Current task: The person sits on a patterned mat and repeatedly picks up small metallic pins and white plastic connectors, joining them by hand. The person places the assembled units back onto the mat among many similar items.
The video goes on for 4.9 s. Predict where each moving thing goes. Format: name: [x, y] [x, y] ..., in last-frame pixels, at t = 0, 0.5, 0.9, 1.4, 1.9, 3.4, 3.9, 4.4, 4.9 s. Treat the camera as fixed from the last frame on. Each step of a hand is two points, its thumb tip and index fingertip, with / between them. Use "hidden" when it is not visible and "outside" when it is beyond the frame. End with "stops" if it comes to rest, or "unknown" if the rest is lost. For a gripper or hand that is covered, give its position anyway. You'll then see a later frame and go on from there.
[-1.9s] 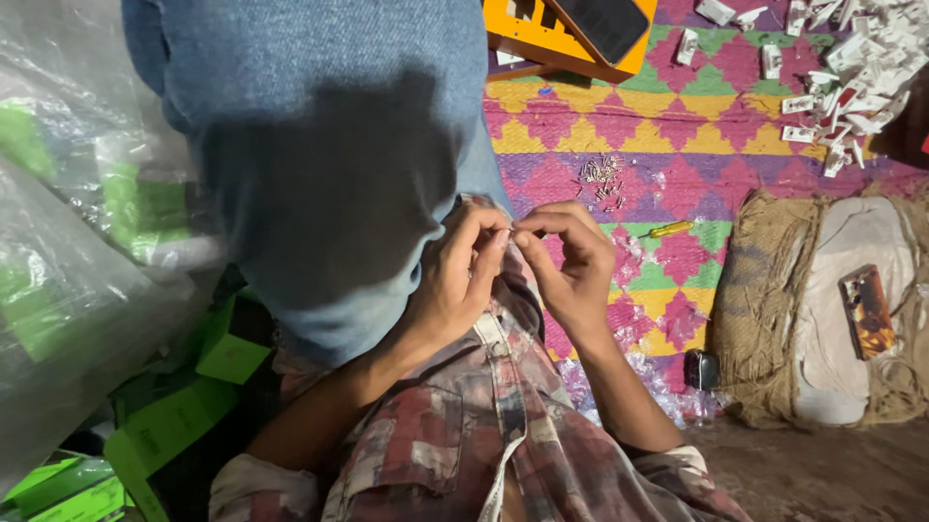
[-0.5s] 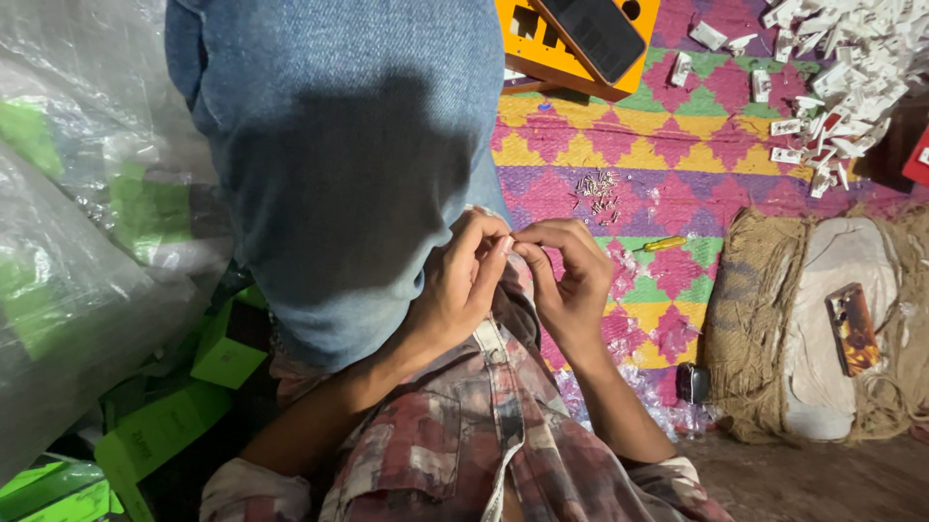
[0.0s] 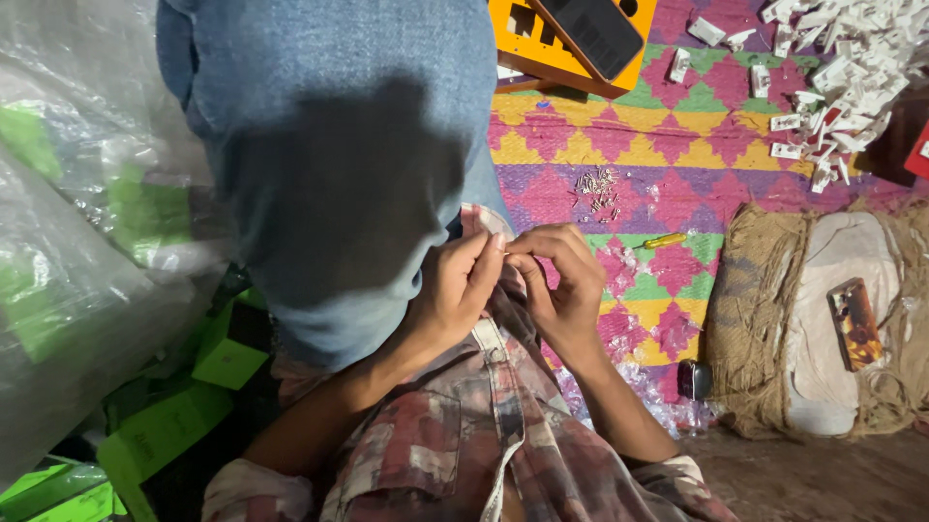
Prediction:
small metal pin: hidden hidden hidden hidden hidden [600, 203] [517, 232] [513, 233] [510, 228]
left hand: [502, 239]/[494, 257] [500, 239]/[490, 261] [498, 238]/[494, 253] [501, 239]/[493, 265] [504, 240]/[495, 261] [518, 251]/[500, 262] [512, 244]/[504, 240] [499, 238]/[494, 241] [499, 235]/[497, 235]
right hand: [511, 252]/[518, 247] [509, 254]/[514, 249] [509, 258]/[515, 250] [526, 257]/[532, 253] [599, 195]/[605, 195] [602, 203]/[601, 201] [522, 236]/[523, 233] [526, 236]/[524, 220] [524, 231]/[524, 219]

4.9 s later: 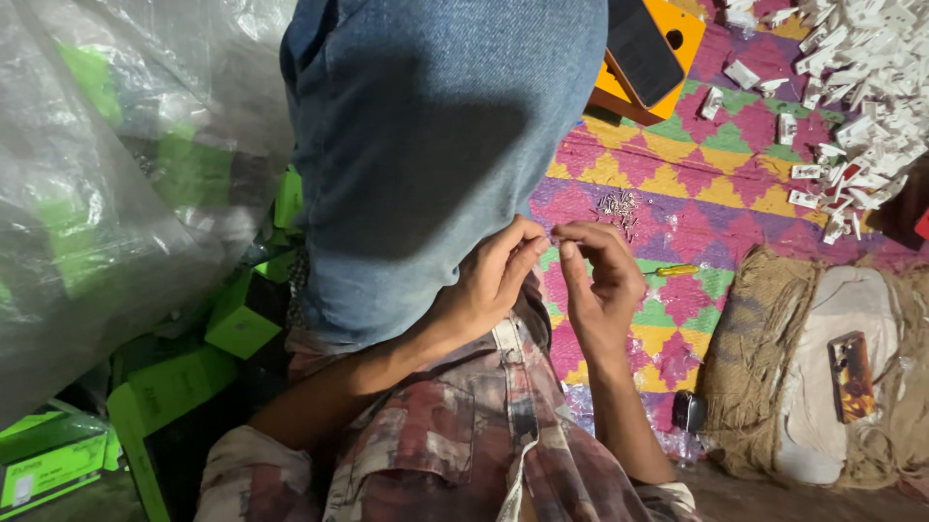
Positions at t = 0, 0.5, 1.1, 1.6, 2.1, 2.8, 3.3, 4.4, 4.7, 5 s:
small metal pin: hidden hidden hidden hidden hidden hidden [631, 240] [551, 245] [554, 253] [547, 255]
left hand: [542, 244]/[539, 245] [542, 244]/[540, 248] [543, 245]/[542, 248] [538, 243]/[533, 253] [543, 247]/[538, 254] [547, 255]/[533, 263] [550, 253]/[536, 263] [550, 257]/[546, 245] [547, 257]/[538, 255] [542, 255]/[538, 260]
right hand: [563, 244]/[566, 232] [556, 245]/[558, 240] [562, 248]/[566, 236] [550, 255]/[557, 245] [553, 260]/[560, 255] [630, 214]/[634, 216] [634, 247]/[643, 239] [561, 251]/[568, 238] [556, 258]/[563, 242] [549, 264]/[556, 248]

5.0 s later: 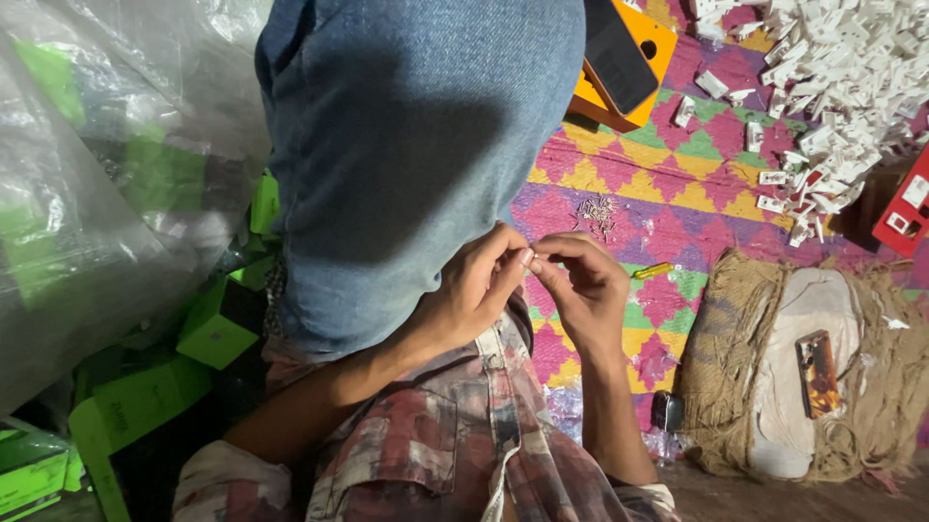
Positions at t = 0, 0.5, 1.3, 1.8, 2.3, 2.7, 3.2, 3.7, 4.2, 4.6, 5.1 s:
left hand: [526, 256]/[523, 261] [526, 255]/[524, 261] [521, 254]/[520, 259] [520, 255]/[518, 262] [520, 257]/[512, 280] [521, 252]/[507, 272] [518, 253]/[507, 270] [518, 252]/[510, 275] [523, 254]/[511, 270] [526, 253]/[508, 274] [530, 255]/[505, 275]
right hand: [533, 265]/[540, 249] [543, 257]/[540, 247] [531, 261]/[538, 247] [528, 260]/[534, 247] [522, 272]/[528, 258] [522, 273]/[528, 260] [522, 272]/[530, 260] [523, 276]/[532, 265] [528, 271]/[536, 260] [562, 255]/[567, 251] [605, 250]/[609, 253]

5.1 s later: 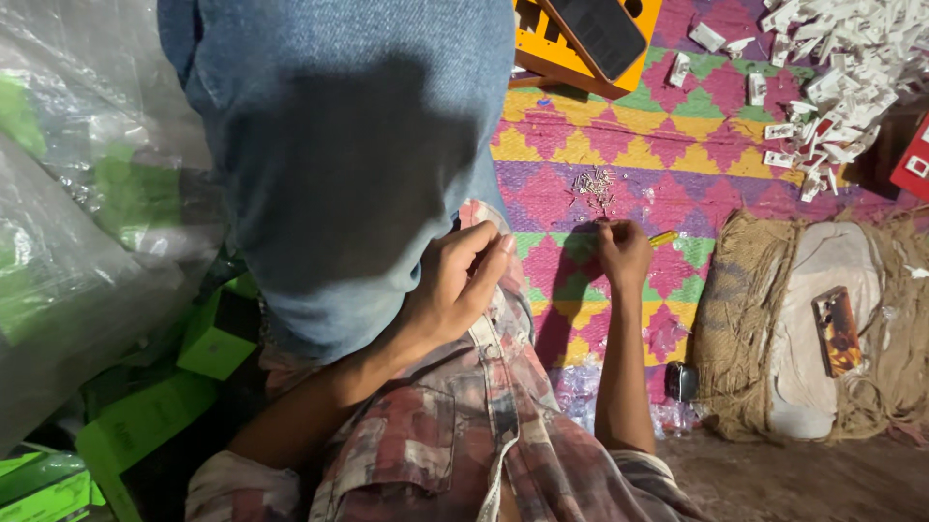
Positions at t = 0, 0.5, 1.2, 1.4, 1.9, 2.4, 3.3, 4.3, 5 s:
right hand: [605, 225]/[610, 228] [649, 204]/[646, 196] [600, 207]/[612, 204] [601, 201]/[616, 194] [609, 137]/[615, 145] [598, 153]/[604, 158] [659, 188]/[662, 186] [618, 209]/[629, 200] [615, 204]/[623, 202]

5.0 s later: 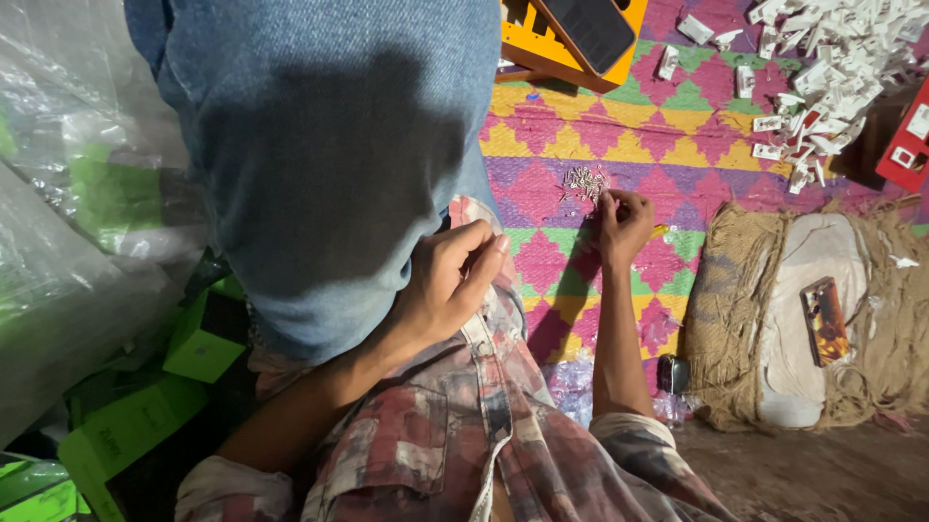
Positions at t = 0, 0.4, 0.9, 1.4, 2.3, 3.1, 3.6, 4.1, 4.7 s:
right hand: [606, 195]/[614, 193] [637, 195]/[632, 200] [637, 207]/[687, 187] [592, 185]/[606, 176] [609, 182]/[614, 178] [639, 195]/[672, 175] [618, 191]/[636, 169] [647, 166]/[667, 161] [652, 167]/[655, 173]

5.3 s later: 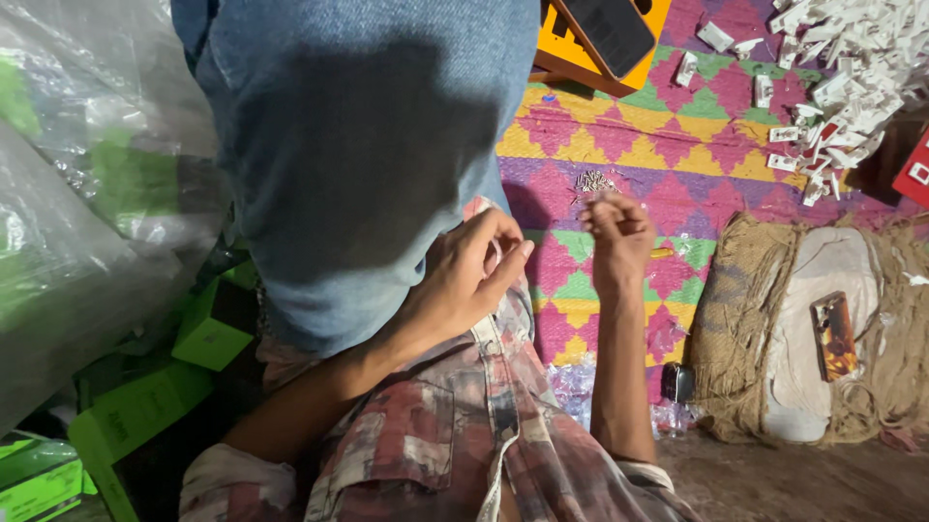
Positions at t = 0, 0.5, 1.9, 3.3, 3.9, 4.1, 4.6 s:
right hand: [599, 203]/[603, 195] [534, 246]/[535, 235] [658, 188]/[660, 186] [649, 209]/[656, 214] [669, 201]/[693, 185] [644, 210]/[652, 201] [546, 209]/[567, 175]

